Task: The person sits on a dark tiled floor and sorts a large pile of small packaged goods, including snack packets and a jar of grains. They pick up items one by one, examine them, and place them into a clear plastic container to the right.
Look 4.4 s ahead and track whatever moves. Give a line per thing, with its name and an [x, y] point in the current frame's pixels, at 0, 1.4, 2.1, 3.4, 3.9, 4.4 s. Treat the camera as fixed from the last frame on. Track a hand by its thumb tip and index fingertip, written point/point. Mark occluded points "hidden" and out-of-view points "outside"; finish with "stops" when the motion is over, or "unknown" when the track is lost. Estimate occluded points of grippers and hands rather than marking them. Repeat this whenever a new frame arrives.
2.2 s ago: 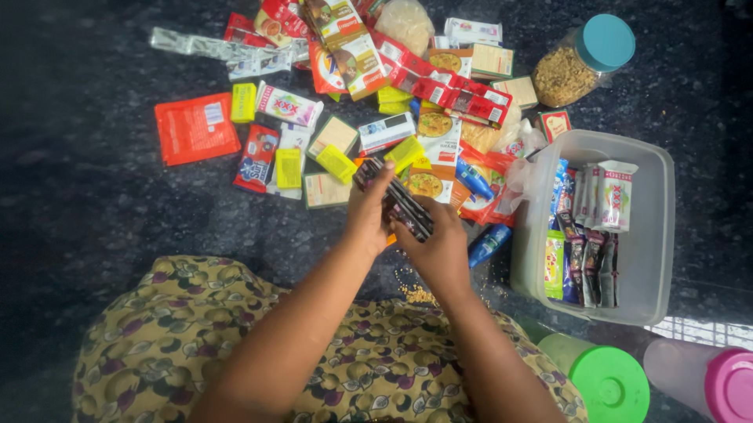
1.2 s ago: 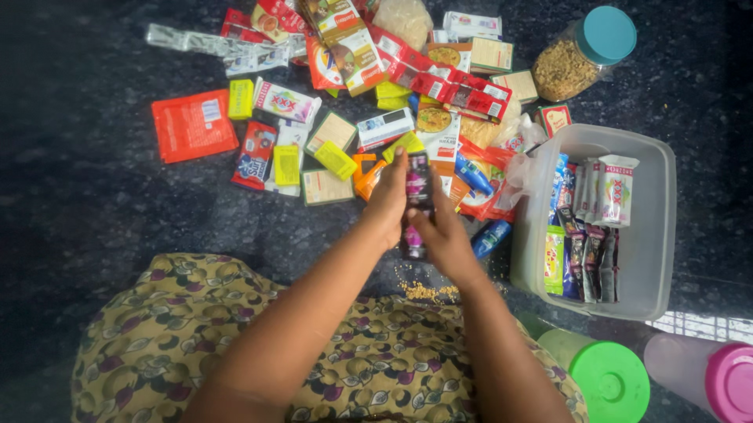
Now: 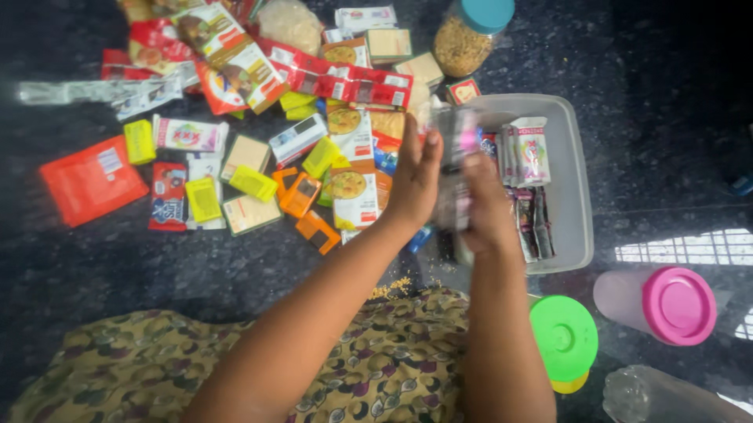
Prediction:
bunch of black and purple sachets: [454, 168] [480, 148] [477, 146] [467, 169] stops
strip of biryani masala sachets: [351, 147] [351, 147] [351, 147] [331, 151] [307, 200] [373, 226]
left hand: [434, 139]/[409, 115] [477, 261]/[479, 210] [475, 261]/[480, 207] [311, 240]/[294, 203] [301, 236]/[295, 221] [353, 345]/[347, 323]
right hand: [472, 158]/[459, 143] [474, 157]/[496, 129] [485, 145]/[507, 119] [348, 150]/[344, 128] [308, 199]/[299, 168] [383, 152]/[363, 156]

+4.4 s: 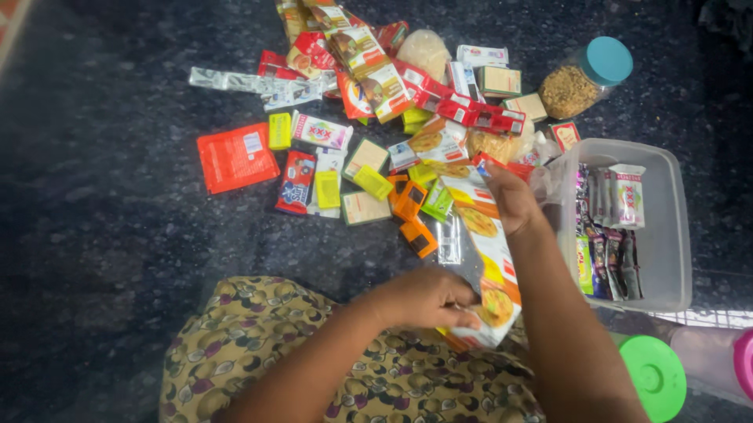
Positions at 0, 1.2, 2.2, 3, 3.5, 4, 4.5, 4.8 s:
strip of biryani masala sachets: [480, 229] [424, 169] [435, 150] [437, 157] [430, 182] [429, 189] [429, 191] [436, 190]
left hand: [473, 327]/[461, 309] [436, 249]/[430, 215] [432, 238]/[428, 222] [422, 228]/[421, 214] [408, 234]/[415, 230] [399, 216]/[414, 207] [417, 239]/[412, 221] [430, 247]/[429, 236]
right hand: [490, 166]/[465, 168] [491, 200]/[477, 199] [456, 241]/[459, 227] [445, 247]/[443, 233] [438, 293]/[430, 282] [442, 245]/[438, 238] [439, 246]/[443, 227] [450, 228]/[444, 219]

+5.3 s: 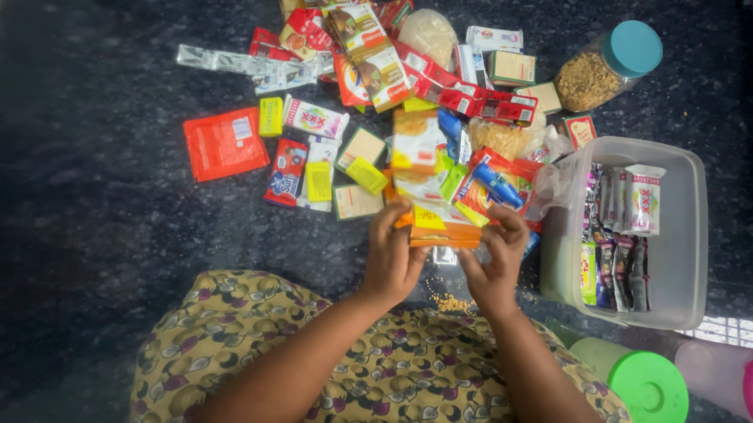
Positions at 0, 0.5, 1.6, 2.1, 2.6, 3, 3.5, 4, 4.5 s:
strip of biryani masala sachets: [432, 206] [448, 247] [438, 246] [449, 254] [442, 254] [440, 253] [440, 253] [486, 237] [470, 257]
single biryani masala sachet: hidden [408, 191] [408, 191] [408, 191] [408, 191] [408, 191] [408, 191] [404, 198] [434, 222]
left hand: [428, 244]/[420, 217] [430, 251]/[419, 218] [406, 224]/[415, 221] [423, 239]/[438, 234] [428, 237]/[436, 232] [425, 232]/[435, 231] [425, 231]/[432, 230] [412, 231]/[421, 251] [421, 226]/[425, 202]
right hand: [457, 246]/[472, 230] [466, 249]/[469, 234] [458, 246]/[469, 244] [466, 234]/[476, 231] [464, 232]/[469, 224] [462, 233]/[457, 224] [460, 235]/[453, 228] [519, 216]/[502, 206] [498, 230]/[484, 223]

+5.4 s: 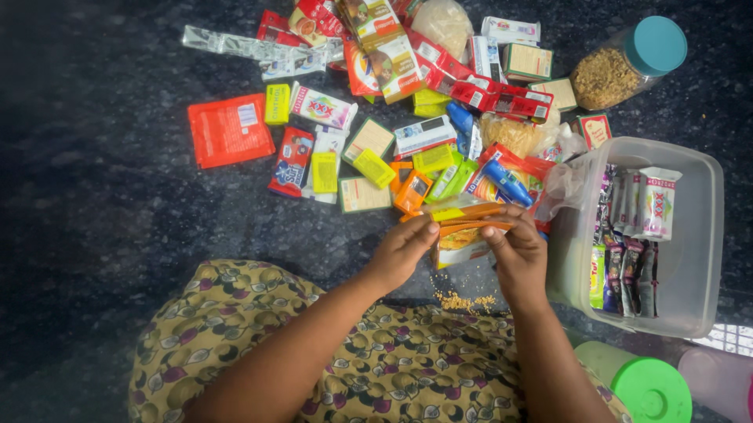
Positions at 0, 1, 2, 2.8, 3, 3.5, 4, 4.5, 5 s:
strip of biryani masala sachets: [467, 235] [465, 233] [449, 256] [433, 226] [433, 220] [453, 244] [445, 245] [442, 247] [448, 237]
left hand: [432, 228]/[447, 235] [435, 227]/[445, 220] [436, 233]/[429, 196] [421, 218]/[428, 198] [423, 215]/[420, 185] [449, 252]/[422, 200] [438, 238]/[430, 198] [431, 241]/[407, 196] [465, 284]/[434, 201]
right hand: [489, 230]/[485, 221] [480, 237]/[485, 230] [472, 235]/[476, 200] [444, 260]/[436, 258] [470, 252]/[483, 210] [476, 224]/[477, 200] [458, 232]/[467, 200] [445, 237]/[453, 203] [451, 232]/[453, 204]

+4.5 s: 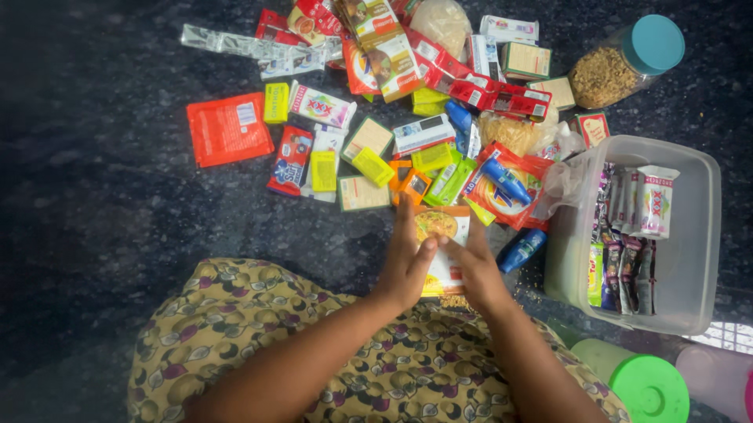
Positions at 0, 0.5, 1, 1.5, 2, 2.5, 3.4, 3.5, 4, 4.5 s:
strip of biryani masala sachets: [441, 248] [447, 238] [440, 245] [438, 246] [439, 246] [435, 251] [748, 249] [749, 268] [654, 285] [657, 285]
left hand: [430, 242]/[406, 197] [464, 285]/[434, 202] [430, 247]/[409, 187] [423, 238]/[401, 184] [419, 237]/[394, 183] [417, 239]/[391, 187] [410, 226]/[389, 187] stops
right hand: [444, 238]/[452, 204] [450, 233]/[452, 205] [440, 245]/[453, 207] [435, 245]/[452, 205] [435, 245]/[449, 209] [433, 252]/[442, 210] [738, 263]/outside [743, 278]/outside [668, 290]/[678, 269] [670, 289]/[669, 270]

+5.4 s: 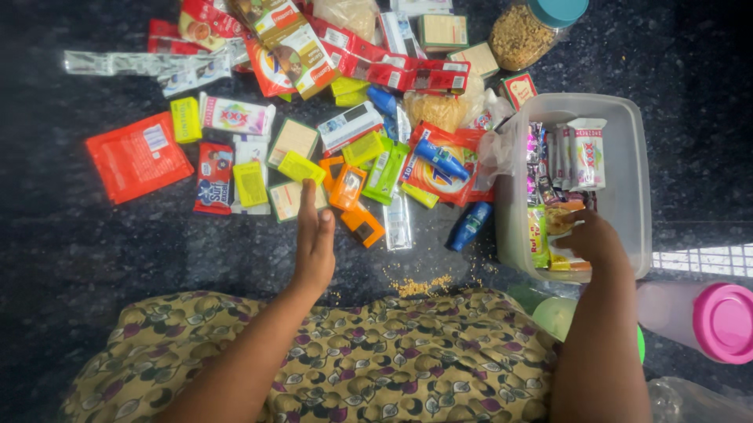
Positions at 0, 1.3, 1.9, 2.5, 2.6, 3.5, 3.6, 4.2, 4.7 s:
small orange soap packet: [362, 224] [362, 224] [362, 224] [377, 224] [379, 220] [358, 218] [359, 218] [526, 155] [562, 221]
small orange soap packet: [347, 187] [347, 187] [347, 187] [347, 187] [350, 187] [345, 204] [348, 204] [354, 207] [361, 209]
left hand: [325, 215]/[309, 183] [316, 207]/[298, 182] [321, 204]/[303, 185] [340, 208]/[319, 185] [353, 216]/[329, 187] [360, 223]/[352, 191] [354, 218]/[351, 192] [323, 209]/[325, 193] [334, 219]/[328, 196]
right hand: [556, 246]/[567, 224] [443, 201]/[463, 161] [403, 213]/[405, 181] [385, 217]/[384, 205] [388, 212]/[382, 203] [360, 246]/[365, 220] [360, 246]/[365, 221] [542, 174]/[544, 179] [586, 234]/[583, 226]

